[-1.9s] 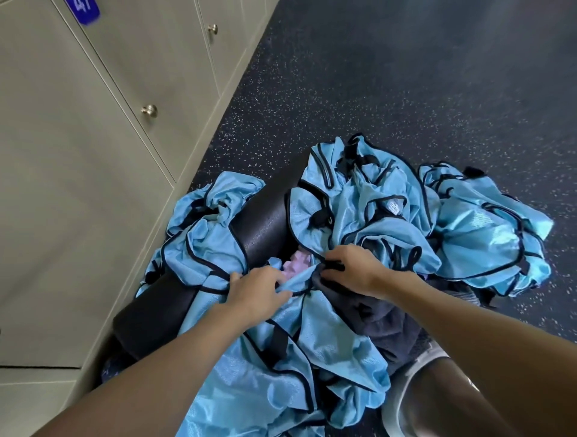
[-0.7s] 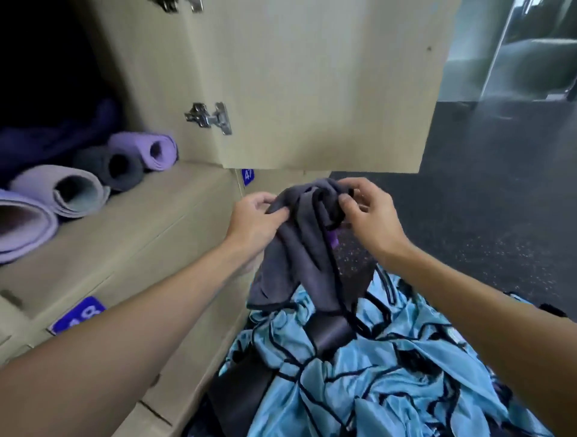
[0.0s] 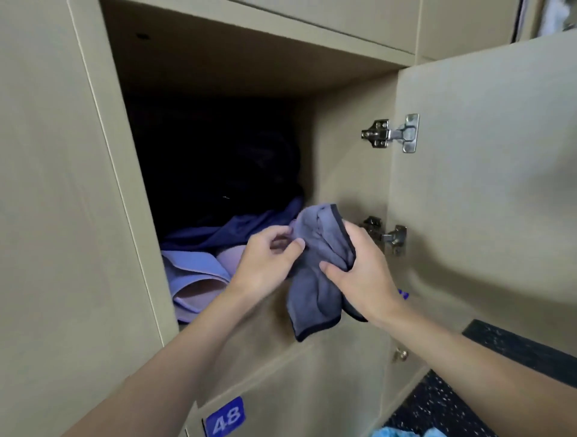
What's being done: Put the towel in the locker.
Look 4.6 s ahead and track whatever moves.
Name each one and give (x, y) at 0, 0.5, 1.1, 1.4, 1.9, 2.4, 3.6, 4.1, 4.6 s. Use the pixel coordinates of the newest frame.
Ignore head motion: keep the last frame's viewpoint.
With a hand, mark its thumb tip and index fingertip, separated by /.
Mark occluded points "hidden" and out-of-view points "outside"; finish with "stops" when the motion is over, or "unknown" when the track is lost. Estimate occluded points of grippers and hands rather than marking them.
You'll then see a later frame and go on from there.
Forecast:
gray and purple towel with black trim: (319, 268) (290, 222) (293, 220) (303, 218) stops
left hand: (299, 239)/(299, 235) (281, 261)/(260, 240) (287, 266)/(268, 247) (321, 302)/(311, 295) (407, 390)/(395, 375) outside outside outside outside
right hand: (324, 263)/(331, 220) (291, 220)/(304, 194) (300, 226)/(310, 207) (326, 259)/(333, 238) (422, 385)/(430, 357) outside unknown

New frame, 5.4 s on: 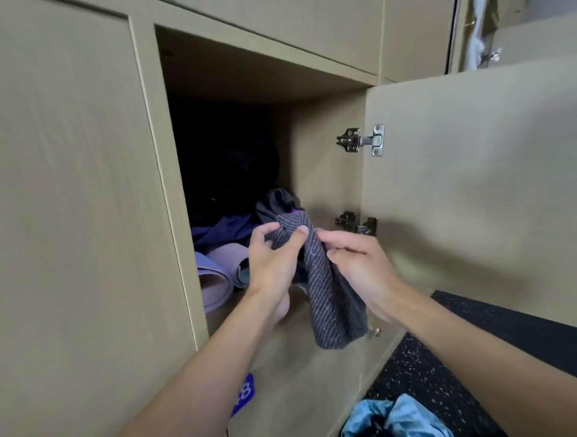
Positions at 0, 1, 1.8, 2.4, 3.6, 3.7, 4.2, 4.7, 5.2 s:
dark gray ribbed towel: (326, 284) (278, 209) (240, 225) (250, 218) stops
left hand: (305, 226)/(283, 223) (256, 214)/(243, 206) (261, 247)/(236, 241) (307, 274)/(304, 266) outside outside (440, 374)/(453, 365) (451, 429)/(433, 395) (385, 302)/(393, 297)
right hand: (328, 254)/(312, 234) (272, 201)/(289, 174) (253, 231)/(258, 198) (327, 278)/(322, 258) outside outside outside/(440, 424) (472, 311)/(497, 271) (385, 363)/(396, 303)

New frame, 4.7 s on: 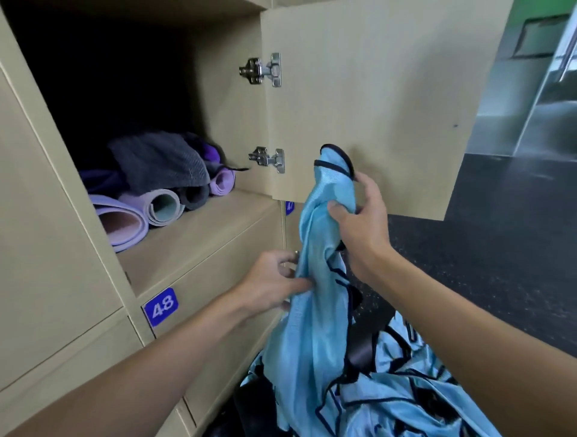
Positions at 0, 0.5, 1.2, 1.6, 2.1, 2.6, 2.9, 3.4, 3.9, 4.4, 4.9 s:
light blue satin cloth with black trim: (317, 288) (279, 282) (295, 263) (287, 273) (287, 259) (290, 266) (266, 257) (274, 232) (236, 183) (100, 119) (64, 174)
left hand: (319, 283)/(312, 269) (270, 203)/(278, 199) (301, 262)/(285, 169) (287, 239)/(284, 185) (262, 219)/(255, 169) (299, 252)/(290, 202) (275, 213)/(271, 194) (264, 216)/(267, 194) (218, 178)/(190, 144) (149, 188)/(90, 172) (144, 191)/(102, 178)
right hand: (333, 202)/(350, 170) (265, 242)/(280, 203) (293, 208)/(298, 180) (282, 233)/(280, 188) (301, 265)/(320, 220) (301, 228)/(286, 201) (286, 238)/(316, 195) (275, 205)/(314, 170) (231, 156)/(229, 138) (111, 90)/(114, 79) (105, 185)/(87, 139)

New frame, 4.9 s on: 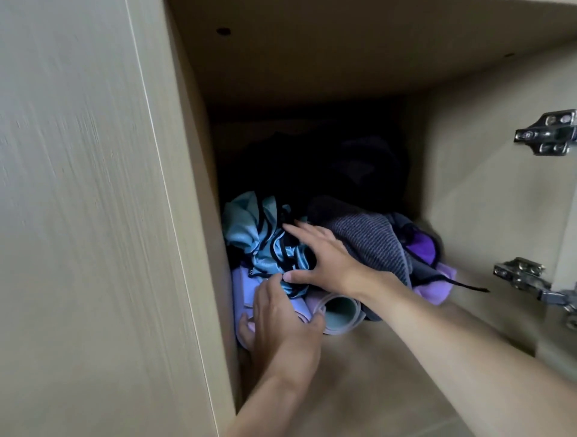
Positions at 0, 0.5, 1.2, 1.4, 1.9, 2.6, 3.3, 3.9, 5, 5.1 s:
light blue satin cloth with black trim: (266, 241) (280, 238) stops
left hand: (318, 297)/(281, 269) (371, 346)/(359, 322) outside outside outside outside unknown
right hand: (283, 275)/(285, 220) (391, 331)/(388, 288) outside outside outside outside unknown

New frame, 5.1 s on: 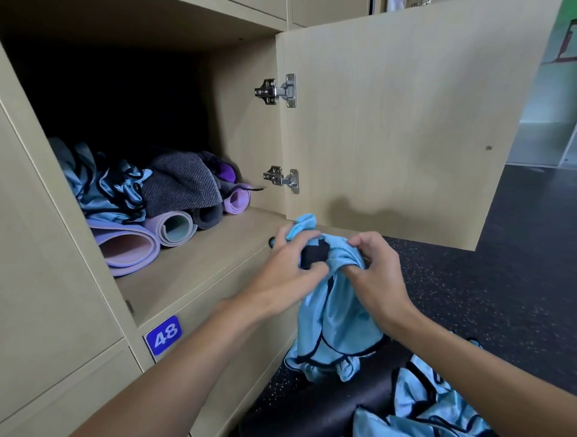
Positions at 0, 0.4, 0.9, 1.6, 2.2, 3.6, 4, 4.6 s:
light blue satin cloth with black trim: (332, 293) (323, 293) (319, 273) (234, 194) (180, 161) (109, 131) (121, 146) (121, 146)
light blue satin cloth with black trim: (323, 366) (323, 366) (323, 366) (323, 366) (323, 366) (323, 366) (323, 366) (342, 344)
left hand: (325, 265)/(327, 233) (324, 254)/(315, 229) (295, 257)/(307, 236) (258, 206)/(245, 192) (212, 191)/(178, 162) (169, 186)/(128, 173) (208, 210)/(191, 202) (337, 349)/(329, 345)
right hand: (339, 263)/(344, 247) (321, 282)/(328, 214) (332, 265)/(328, 230) (263, 208)/(285, 174) (189, 180)/(187, 164) (139, 158)/(155, 118) (215, 188)/(221, 164) (345, 342)/(347, 337)

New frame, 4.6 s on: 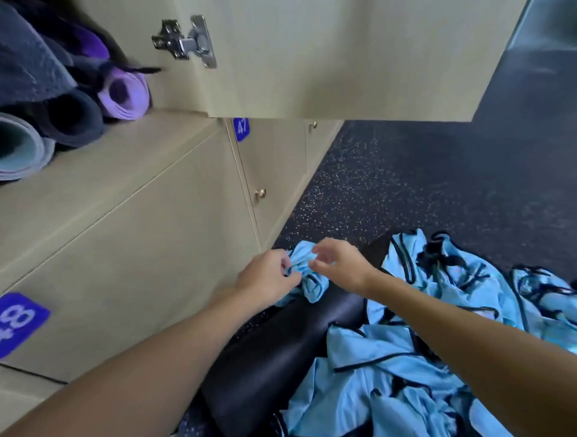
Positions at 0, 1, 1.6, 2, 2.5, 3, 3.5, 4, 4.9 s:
light blue satin cloth with black trim: (305, 273) (307, 246) (293, 252) (268, 257) (253, 252) (273, 258) (277, 245) (301, 240) (292, 230)
left hand: (300, 275)/(291, 272) (332, 236)/(300, 176) (288, 165)/(296, 82) (293, 94)/(274, 99) (219, 60)/(234, 36) (283, 94)/(261, 57) (168, 48)/outside (306, 205)/(303, 68) (282, 62)/outside
right hand: (310, 265)/(312, 257) (319, 197)/(318, 202) (350, 111)/(313, 70) (279, 164)/(248, 160) (200, 251)/(228, 171) (228, 205)/(257, 121) (224, 212)/(242, 108) (271, 103)/(294, 69) (259, 130)/(218, 89)

